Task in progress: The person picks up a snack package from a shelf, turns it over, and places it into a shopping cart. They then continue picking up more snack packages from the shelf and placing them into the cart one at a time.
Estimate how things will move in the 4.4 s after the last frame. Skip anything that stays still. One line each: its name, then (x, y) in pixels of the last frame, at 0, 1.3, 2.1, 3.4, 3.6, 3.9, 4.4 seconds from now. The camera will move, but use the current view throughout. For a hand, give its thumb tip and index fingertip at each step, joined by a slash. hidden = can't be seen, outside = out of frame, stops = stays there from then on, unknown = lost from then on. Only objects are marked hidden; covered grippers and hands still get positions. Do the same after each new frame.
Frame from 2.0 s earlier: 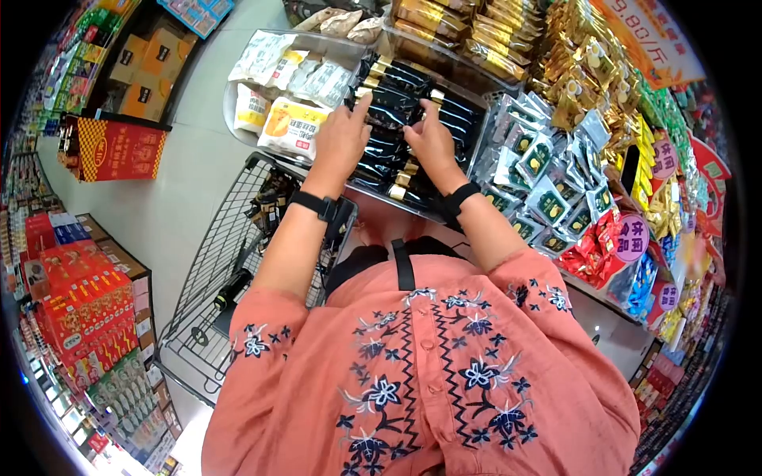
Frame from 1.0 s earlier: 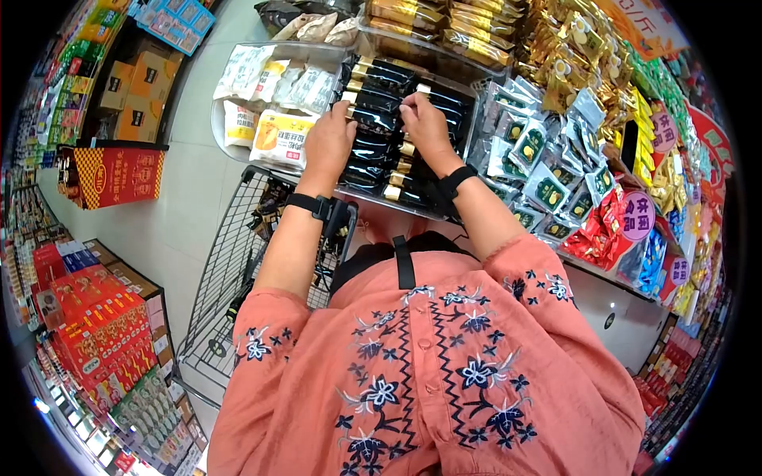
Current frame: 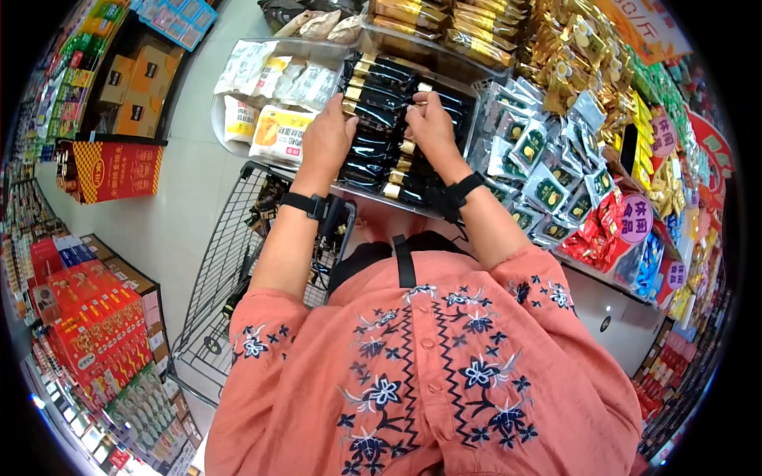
black and gold snack packet: hidden (295, 217) (252, 230) (303, 165) (304, 159) (308, 157) (314, 160)
left hand: (355, 120)/(339, 98) (309, 223)/(299, 218) (234, 239)/(239, 234) (265, 192)/(268, 184) (267, 190)/(265, 179) (269, 188)/(269, 174) (270, 186)/(263, 168)
right hand: (409, 108)/(413, 101) (307, 216)/(309, 215) (292, 208)/(292, 200) (344, 142)/(340, 133) (349, 134)/(339, 127) (363, 117)/(336, 117) (355, 145)/(332, 111)

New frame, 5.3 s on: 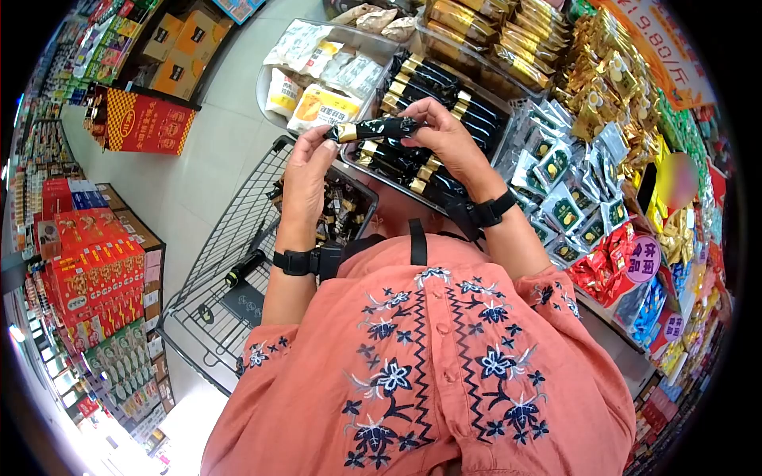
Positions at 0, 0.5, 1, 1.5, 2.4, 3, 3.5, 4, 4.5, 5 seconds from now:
black and gold snack packet: (374, 129) (391, 144) (402, 126) stops
black and gold snack packet: hidden hidden hidden hidden hidden hidden (337, 201) (298, 205) (319, 208) (349, 171)
left hand: (329, 142)/(329, 127) (362, 131)/(359, 122) (379, 116)/(376, 92) (376, 117)/(372, 90) (372, 122)/(361, 92) (332, 212)/(326, 211) (352, 218)/(338, 211) (284, 198)/(304, 196) (300, 194)/(332, 193) (306, 184)/(342, 190)
right hand: (411, 132)/(404, 115) (430, 149)/(420, 137) (434, 138)/(435, 124) (429, 133)/(437, 123) (428, 137)/(439, 123) (361, 177)/(365, 179) (360, 177)/(362, 179) (327, 178)/(327, 166) (327, 170)/(328, 170) (375, 138)/(373, 140)

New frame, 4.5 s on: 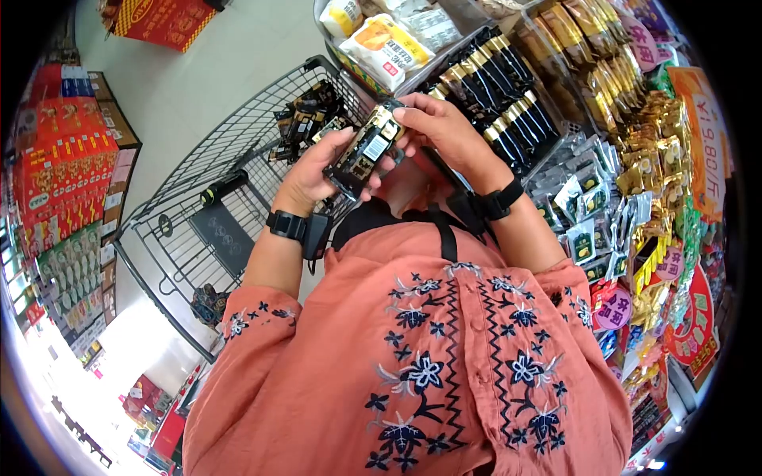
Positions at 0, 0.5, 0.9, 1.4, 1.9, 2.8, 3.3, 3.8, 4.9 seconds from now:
black and gold snack packet: (366, 150) (413, 122) (422, 116) (422, 116) (421, 121) (470, 111) (468, 112) (460, 105) (460, 102)
left hand: (348, 126)/(384, 138) (359, 116)/(394, 138) (360, 99)/(395, 113) (390, 115)/(388, 89) (387, 103)/(386, 84) (456, 111)/(474, 95) (460, 107)/(485, 96) (435, 94)/(441, 76) (439, 85)/(438, 61)
right hand: (398, 111)/(390, 111) (465, 101)/(456, 102) (479, 119)/(466, 102) (476, 129)/(470, 97) (464, 142)/(459, 118) (486, 143)/(487, 133) (479, 133)/(485, 126) stops

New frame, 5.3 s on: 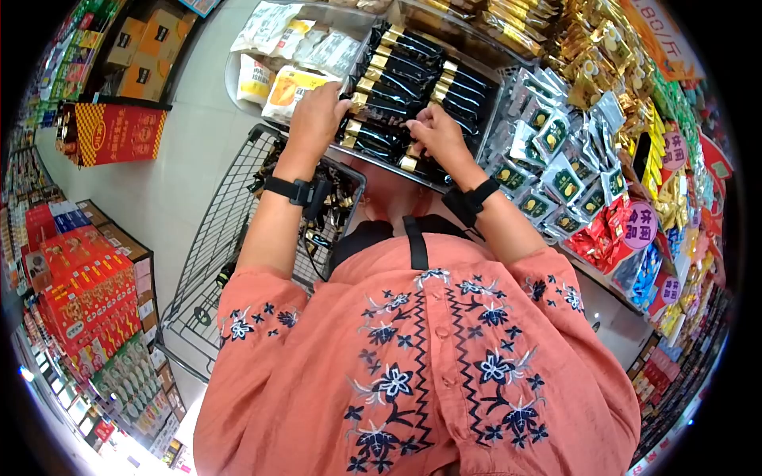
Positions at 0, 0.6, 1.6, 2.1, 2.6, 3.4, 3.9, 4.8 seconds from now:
black and gold snack packet: hidden hidden (326, 211) (274, 194) (305, 147) (330, 138) (364, 124) (379, 123)
left hand: (348, 101)/(338, 85) (293, 191)/(290, 192) (338, 216)/(326, 210) (257, 208)/(267, 192) (268, 175)/(279, 142) (309, 144)/(313, 128) (343, 151)/(340, 116) (350, 125)/(345, 102)
right hand: (409, 123)/(419, 122) (358, 168)/(350, 168) (349, 196)/(347, 198) (316, 165)/(318, 169) (342, 128)/(334, 122) (368, 151)/(366, 140) (399, 132)/(396, 102) (401, 137)/(411, 121)

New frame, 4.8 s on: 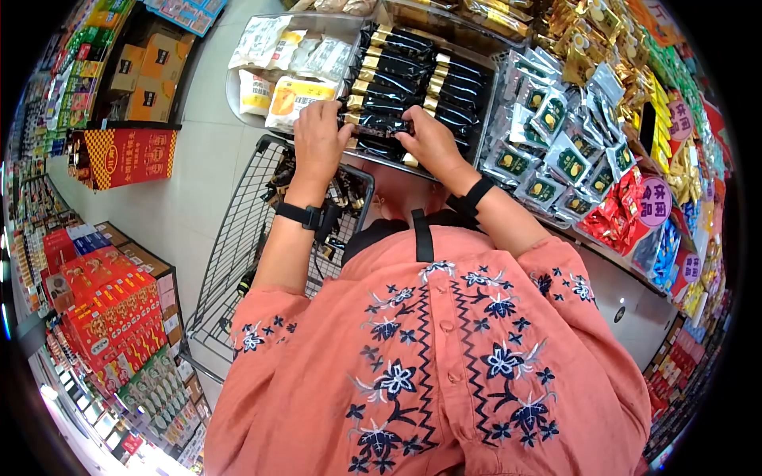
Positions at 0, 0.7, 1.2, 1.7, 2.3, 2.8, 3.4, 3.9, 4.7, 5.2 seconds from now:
black and gold snack packet: hidden hidden hidden (309, 191) (309, 191) (309, 190) (295, 195) (261, 187) (341, 133) (367, 133)
left hand: (348, 127)/(340, 106) (344, 123)/(335, 102) (346, 128)/(335, 102) (261, 180)/(262, 182) (305, 202)/(306, 209) (305, 195)/(306, 200) (292, 197)/(293, 200) (242, 213)/(254, 198) (297, 125)/(302, 118) (332, 132)/(320, 120)
right hand: (400, 134)/(408, 117) (395, 133)/(406, 121) (394, 133)/(406, 120) (364, 148)/(369, 149) (343, 192)/(343, 192) (347, 187)/(348, 188) (356, 185)/(355, 185) (305, 142)/(304, 143) (382, 122)/(384, 115) (401, 142)/(404, 136)

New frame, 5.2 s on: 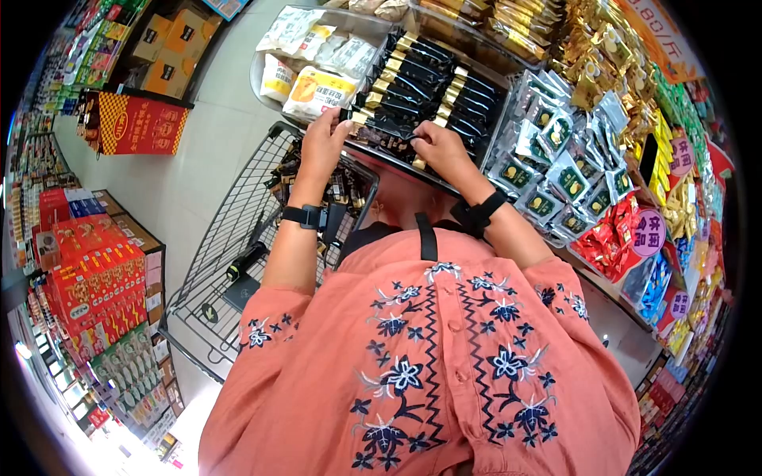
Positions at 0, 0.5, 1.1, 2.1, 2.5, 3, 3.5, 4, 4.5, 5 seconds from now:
left hand: (348, 124)/(339, 111) (354, 120)/(346, 114) (357, 115)/(345, 113) (362, 122)/(348, 111) (357, 125)/(343, 115) (355, 129)/(344, 123) (351, 129)/(344, 123) (364, 137)/(347, 109) (366, 130)/(349, 102) (365, 130)/(350, 103)
right hand: (413, 142)/(416, 137) (412, 147)/(420, 142) (415, 141)/(420, 136) (440, 94)/(441, 75) (427, 94)/(419, 77) (416, 106)/(403, 102) (402, 125)/(393, 123) (405, 150)/(413, 130) (409, 144)/(413, 123) (407, 144)/(411, 124)

